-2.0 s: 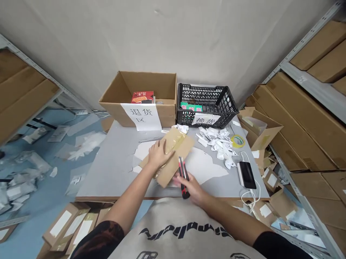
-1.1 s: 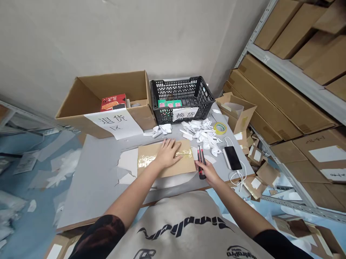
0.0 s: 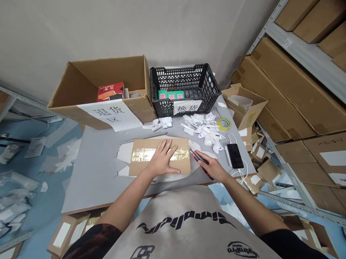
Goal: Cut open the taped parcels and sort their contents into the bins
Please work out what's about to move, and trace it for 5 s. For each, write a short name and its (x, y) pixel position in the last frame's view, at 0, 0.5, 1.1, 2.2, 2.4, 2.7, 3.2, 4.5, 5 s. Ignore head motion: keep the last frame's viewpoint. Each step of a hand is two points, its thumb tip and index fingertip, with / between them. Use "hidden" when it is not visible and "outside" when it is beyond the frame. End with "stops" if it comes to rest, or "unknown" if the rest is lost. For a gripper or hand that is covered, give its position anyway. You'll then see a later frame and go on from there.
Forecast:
red and black utility knife: (202, 164) (201, 164) (200, 168) (206, 176) (199, 160) (195, 152) (194, 140) (194, 149) (202, 168)
left hand: (180, 174)/(177, 146) (179, 173)/(177, 147) (180, 172)/(178, 147) (180, 173)/(178, 152) (180, 177)/(178, 157) (178, 176)/(178, 157) (178, 176)/(179, 159) (179, 177)/(181, 158) (180, 177)/(182, 158)
right hand: (199, 161)/(197, 151) (198, 162)/(195, 151) (197, 165)/(195, 153) (202, 172)/(204, 159) (193, 164)/(198, 153) (189, 155)/(193, 148) (186, 150)/(192, 139) (187, 154)/(193, 149) (201, 169)/(197, 158)

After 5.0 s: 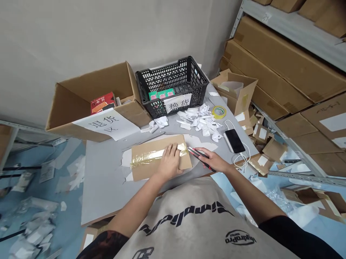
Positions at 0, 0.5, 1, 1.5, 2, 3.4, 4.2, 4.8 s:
taped cardboard parcel: (161, 157) (161, 156) (161, 158) (160, 157) (161, 158) (160, 157) (156, 161) (156, 167)
red and black utility knife: (201, 158) (202, 157) (192, 148) (191, 146) (190, 149) (198, 159) (170, 144) (136, 152)
left hand: (182, 170)/(181, 152) (182, 170)/(182, 149) (175, 153)/(175, 142) (174, 151)/(174, 138) (175, 151)/(175, 139) (175, 151)/(176, 140) (137, 171)/(131, 165) (140, 174)/(130, 167)
right hand: (200, 158)/(196, 150) (202, 157)/(197, 151) (187, 153)/(192, 139) (185, 153)/(191, 137) (184, 154)/(190, 138) (197, 154)/(193, 147) (171, 149)/(168, 143) (141, 160)/(134, 151)

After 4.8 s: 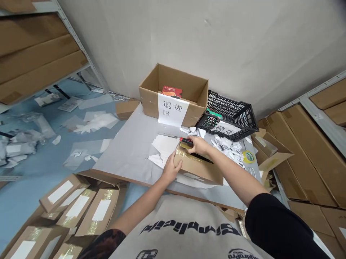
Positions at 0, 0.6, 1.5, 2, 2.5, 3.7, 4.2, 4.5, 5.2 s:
taped cardboard parcel: (198, 165) (201, 160) (205, 161) (204, 161) (202, 160) (206, 157) (203, 154) (200, 157) (203, 157)
red and black utility knife: (188, 142) (231, 158) (230, 171) (230, 173) (232, 168) (233, 174) (226, 172) (225, 177) (205, 155)
left hand: (181, 161)/(176, 150) (187, 162)/(189, 155) (220, 156)/(218, 152) (213, 165)/(216, 156) (186, 150)/(184, 147) (189, 165)/(184, 154) (185, 166)/(182, 153) (180, 171)/(179, 159) (189, 160)/(185, 144)
right hand: (188, 151)/(186, 141) (224, 167)/(226, 154) (226, 170)/(224, 167) (228, 169)/(225, 171) (224, 166)/(228, 168) (227, 173)/(228, 174) (222, 173)/(223, 172) (220, 178)/(221, 175) (203, 159)/(202, 158)

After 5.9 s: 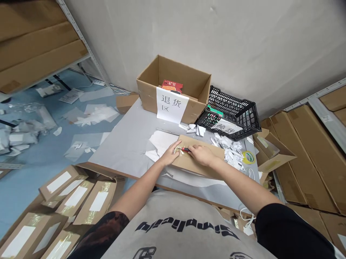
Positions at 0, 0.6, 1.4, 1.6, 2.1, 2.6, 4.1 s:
red and black utility knife: (187, 150) (189, 150) (210, 158) (209, 158) (219, 160) hidden (229, 165)
left hand: (179, 152)/(181, 141) (178, 152)/(182, 142) (180, 155)/(187, 151) (184, 156)/(190, 152) (203, 169)/(204, 156) (202, 168)/(204, 156) (218, 160)/(219, 148)
right hand: (190, 152)/(190, 151) (195, 153)/(193, 152) (215, 161)/(212, 159) (216, 161)/(213, 159) (221, 164)/(219, 160) unknown

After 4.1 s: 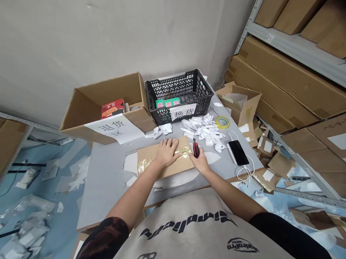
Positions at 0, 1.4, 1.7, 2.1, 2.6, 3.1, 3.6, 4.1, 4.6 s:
red and black utility knife: (196, 149) (202, 160) (202, 161) (200, 169) (204, 165) (204, 161) (205, 160) (198, 156) (197, 158)
left hand: (181, 153)/(178, 140) (181, 153)/(180, 142) (182, 153)/(180, 142) (181, 151)/(179, 141) (180, 152)/(179, 141) (181, 152)/(180, 142) (196, 169)/(188, 153) stops
right hand: (189, 153)/(194, 150) (197, 153)/(195, 147) (196, 152)/(195, 147) (195, 162)/(191, 155) (198, 159)/(197, 151) (199, 157)/(196, 149) (201, 158)/(196, 150) (198, 162)/(196, 151) (198, 163)/(196, 153)

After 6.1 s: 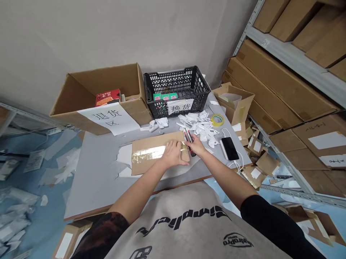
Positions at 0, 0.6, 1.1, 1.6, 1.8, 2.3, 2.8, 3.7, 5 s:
taped cardboard parcel: (160, 153) (161, 152) (161, 152) (160, 149) (159, 149) (156, 145) (148, 146) (160, 159) (164, 156)
red and black utility knife: (189, 141) (195, 149) (194, 151) (190, 140) (186, 134) (185, 157) (180, 154) (196, 164) (199, 157)
left hand: (188, 166)/(182, 147) (188, 166)/(182, 148) (189, 164)/(182, 148) (171, 163)/(168, 151) (157, 172)/(157, 171) (152, 152)/(145, 145) (159, 154)/(145, 140) (178, 166)/(179, 147) (179, 173)/(183, 143)
right hand: (184, 142)/(187, 139) (195, 154)/(191, 144) (196, 156)/(191, 147) (184, 143)/(188, 137) (178, 140)/(182, 132) (177, 160)/(181, 155) (171, 155)/(172, 149) (188, 161)/(191, 161) (196, 155)/(192, 146)

